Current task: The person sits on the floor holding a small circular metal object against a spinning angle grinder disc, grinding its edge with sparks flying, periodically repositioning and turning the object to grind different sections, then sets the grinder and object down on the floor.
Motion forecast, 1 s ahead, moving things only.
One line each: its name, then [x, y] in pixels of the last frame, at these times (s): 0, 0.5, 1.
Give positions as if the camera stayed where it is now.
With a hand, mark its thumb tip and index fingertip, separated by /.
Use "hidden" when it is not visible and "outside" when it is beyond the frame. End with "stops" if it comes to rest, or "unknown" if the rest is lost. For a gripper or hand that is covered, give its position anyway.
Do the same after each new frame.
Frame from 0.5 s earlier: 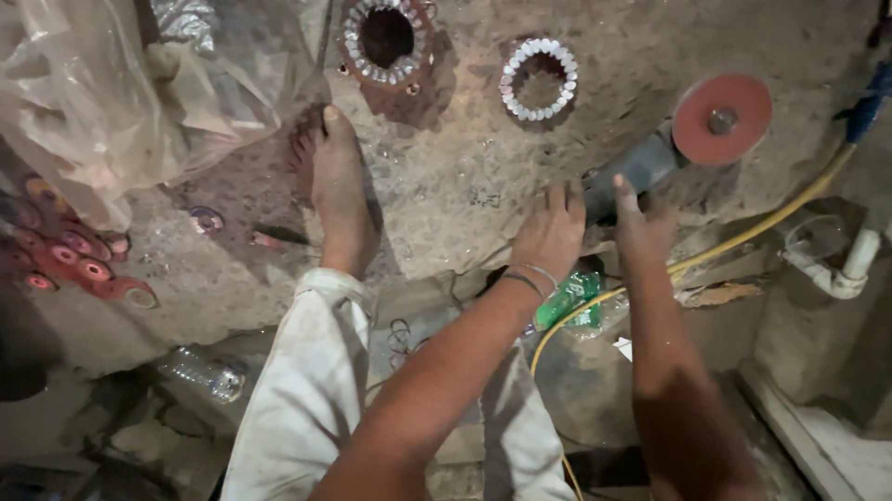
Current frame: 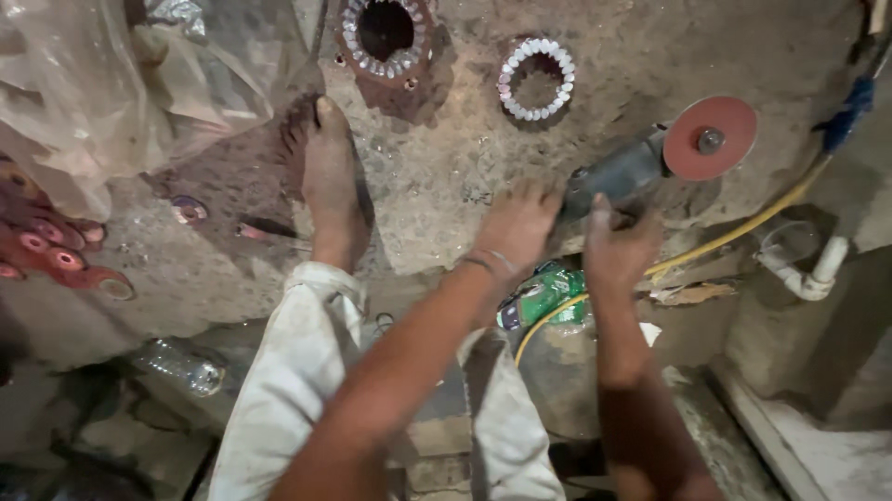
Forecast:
small silver toothed metal ring: [537, 78] [537, 78] [531, 114]
rusty round metal housing with toothed ring: [385, 33] [385, 33] [386, 53]
left hand: [548, 224]/[551, 189] [444, 58]/outside [433, 55]/outside
right hand: [594, 196]/[616, 202] [499, 106]/[570, 41] [491, 125]/[560, 62]

